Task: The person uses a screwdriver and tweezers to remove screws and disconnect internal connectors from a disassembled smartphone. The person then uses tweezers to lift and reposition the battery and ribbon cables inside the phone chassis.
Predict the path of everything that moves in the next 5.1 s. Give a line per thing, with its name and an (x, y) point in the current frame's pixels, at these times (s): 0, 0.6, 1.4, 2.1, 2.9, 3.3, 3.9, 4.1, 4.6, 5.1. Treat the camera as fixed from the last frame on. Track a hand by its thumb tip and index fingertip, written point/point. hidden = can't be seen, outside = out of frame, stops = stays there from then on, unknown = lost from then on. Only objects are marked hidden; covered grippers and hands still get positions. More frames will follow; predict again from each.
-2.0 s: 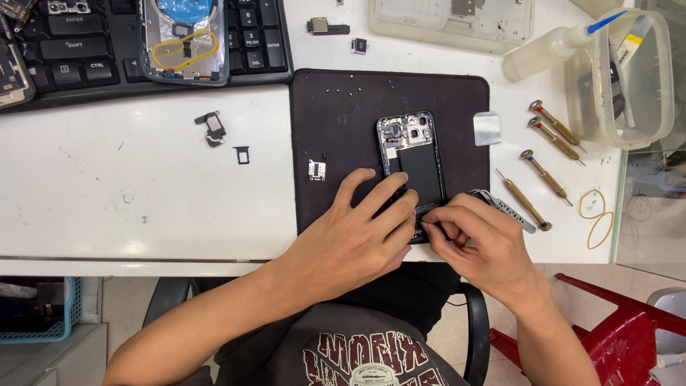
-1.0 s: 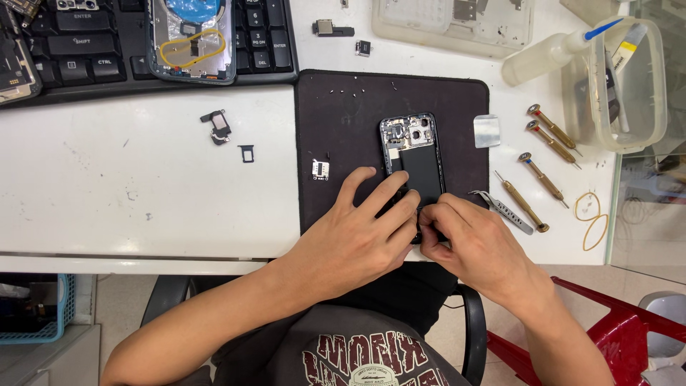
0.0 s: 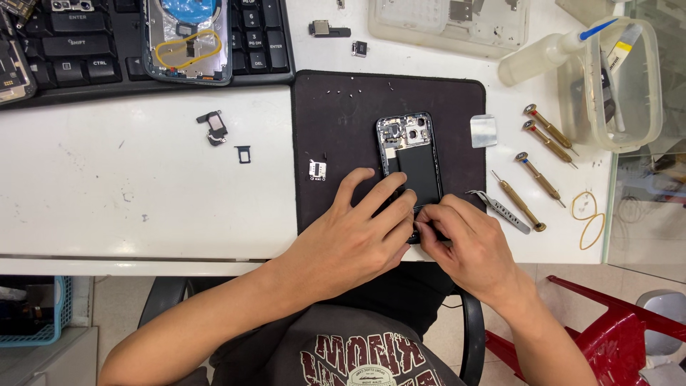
right hand: (422, 227)/(426, 214) (426, 229)/(429, 215) (420, 228)/(427, 217) (428, 235)/(428, 220) (426, 240)/(431, 227) (426, 234)/(426, 223) (422, 229)/(425, 217) stops

